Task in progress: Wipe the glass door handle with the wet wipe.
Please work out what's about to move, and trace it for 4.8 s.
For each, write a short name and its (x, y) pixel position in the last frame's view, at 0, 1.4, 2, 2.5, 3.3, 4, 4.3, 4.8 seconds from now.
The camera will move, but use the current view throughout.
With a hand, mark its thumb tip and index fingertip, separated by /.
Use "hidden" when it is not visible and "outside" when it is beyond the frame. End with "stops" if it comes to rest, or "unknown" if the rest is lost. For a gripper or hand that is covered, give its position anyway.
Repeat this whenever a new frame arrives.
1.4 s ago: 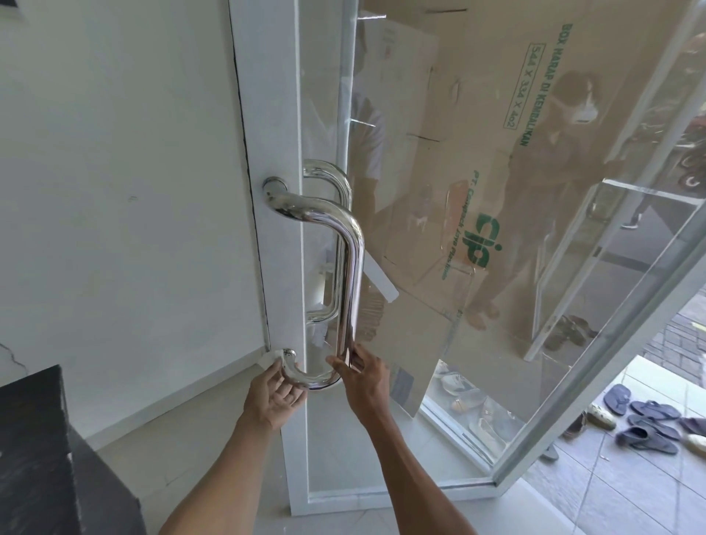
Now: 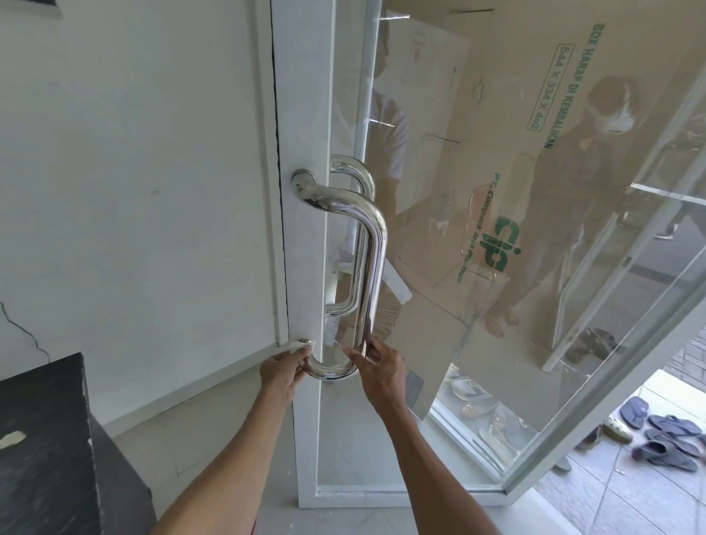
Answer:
white wet wipe: (351, 353) (351, 355) (351, 354) (335, 346) (337, 351) (348, 347) (358, 271) (350, 305)
left hand: (314, 352)/(303, 354) (336, 407)/(345, 356) (327, 407)/(341, 353) (301, 406)/(317, 345) (312, 398)/(319, 342) (302, 382)/(320, 342) (306, 380)/(319, 342) (308, 378)/(317, 337)
right hand: (346, 348)/(353, 344) (345, 346)/(355, 342) (346, 347)/(355, 340) (332, 378)/(334, 349) (304, 393)/(322, 344) (353, 401)/(341, 351) (363, 324)/(359, 269) (342, 343)/(364, 291)

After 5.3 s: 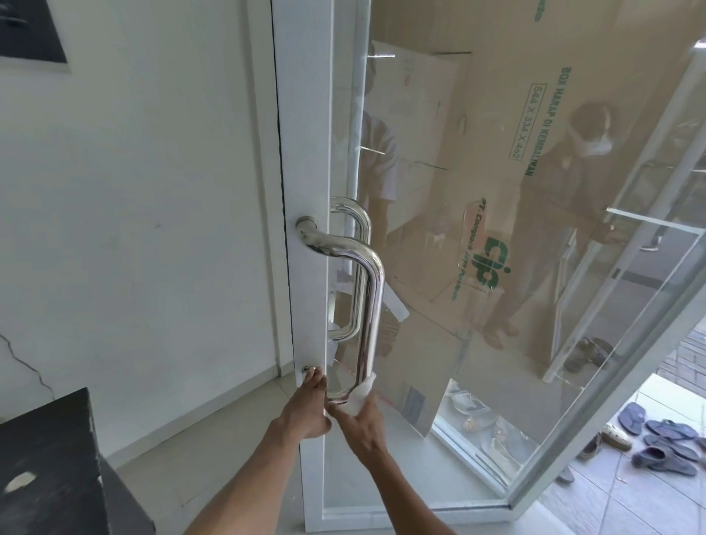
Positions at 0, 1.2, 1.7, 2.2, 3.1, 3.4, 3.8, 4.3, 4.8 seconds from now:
white wet wipe: (359, 395) (367, 390) (381, 337) (369, 353) (372, 259) (360, 247) (340, 246) (316, 246) (309, 250)
left hand: (322, 414)/(319, 368) (319, 420)/(323, 372) (300, 375)/(304, 337) (307, 293)/(281, 249) (314, 279)/(296, 260) (314, 277)/(294, 258) (313, 279)/(293, 260) (313, 284)/(291, 262) (300, 270)/(292, 268)
right hand: (325, 402)/(356, 387) (380, 369)/(363, 388) (384, 339)/(378, 358) (355, 352)/(370, 364) (350, 270)/(367, 263) (340, 264)/(355, 251) (325, 263)/(338, 252) (307, 269)/(319, 268) (289, 250)/(283, 247)

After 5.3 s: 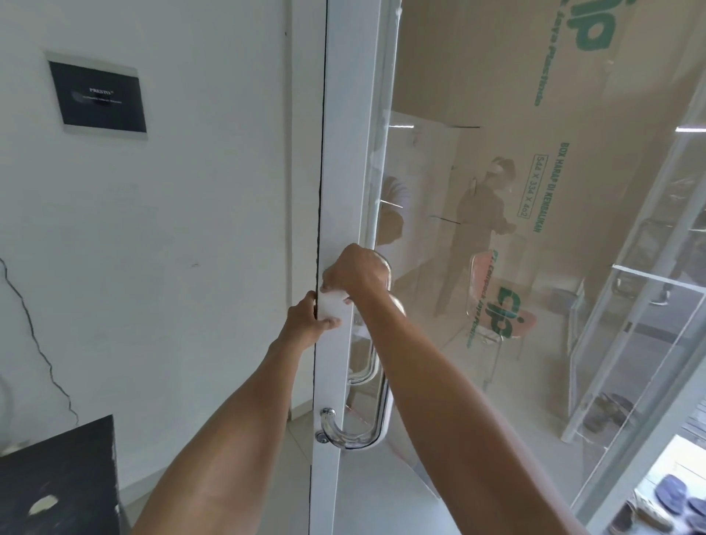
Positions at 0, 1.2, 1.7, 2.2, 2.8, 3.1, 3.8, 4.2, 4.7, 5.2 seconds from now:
white wet wipe: (334, 296) hidden (347, 291) (398, 324) (395, 353) (390, 373) (385, 407) (397, 344) (384, 411) (381, 432)
right hand: (327, 284)/(337, 280) (324, 294)/(324, 296) (368, 295)/(359, 281) (383, 322)/(394, 323) (380, 348)/(391, 357) (376, 367)/(389, 376) (372, 402)/(384, 408) (381, 339)/(394, 348) (370, 406)/(380, 413) (365, 426)/(373, 439)

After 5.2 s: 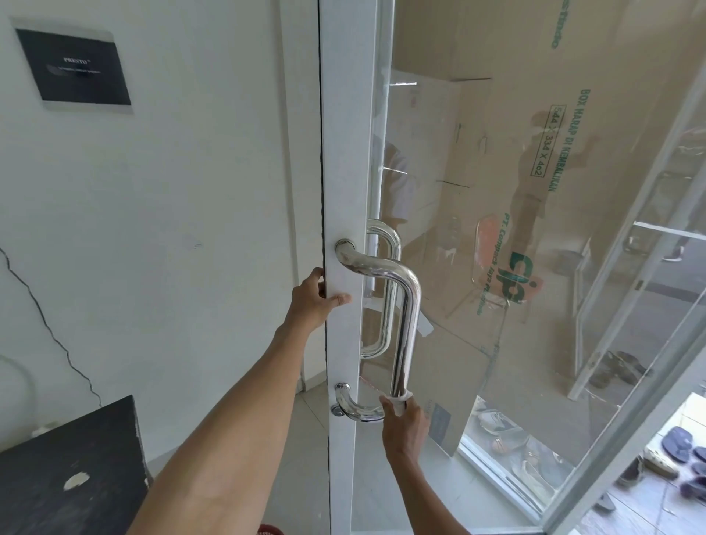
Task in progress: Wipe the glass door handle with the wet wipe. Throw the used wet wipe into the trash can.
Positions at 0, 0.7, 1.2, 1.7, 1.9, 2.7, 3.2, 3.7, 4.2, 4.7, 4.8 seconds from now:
white wet wipe: (397, 403) (390, 415) (350, 416) (397, 405) (403, 390) (399, 266) (362, 252) (324, 238) (285, 223) (225, 283) (220, 300)
left hand: (351, 295)/(333, 278) (352, 297)/(332, 280) (352, 295)/(332, 279) (351, 295)/(333, 278) (352, 295)/(333, 277) (351, 295)/(333, 276) (342, 286)/(332, 280) (334, 284)/(326, 286) (326, 295)/(315, 281) (207, 306)/(217, 298) (200, 313)/(209, 306)
right hand: (381, 397)/(390, 409) (374, 402)/(371, 415) (353, 395)/(348, 405) (379, 402)/(387, 411) (382, 389)/(392, 395) (379, 282)/(392, 275) (348, 260)/(338, 254) (347, 255)/(336, 253) (293, 224)/(290, 237) (229, 286)/(233, 297) (220, 300)/(221, 307)

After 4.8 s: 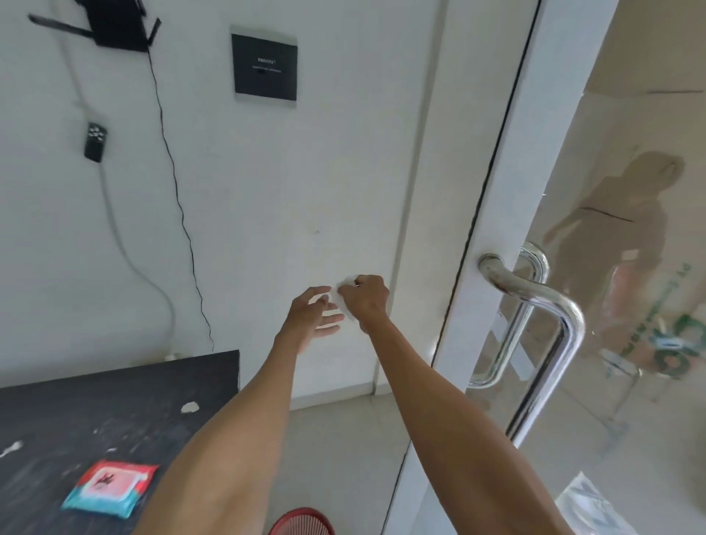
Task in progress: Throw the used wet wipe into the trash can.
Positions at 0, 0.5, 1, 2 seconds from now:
white wet wipe: (345, 290) (327, 373) (305, 482) outside
left hand: (325, 297)/(334, 293) (320, 372)/(325, 372) (301, 480)/(296, 480) outside
right hand: (346, 289)/(345, 297) (330, 367)/(324, 373) (306, 480)/(304, 484) outside

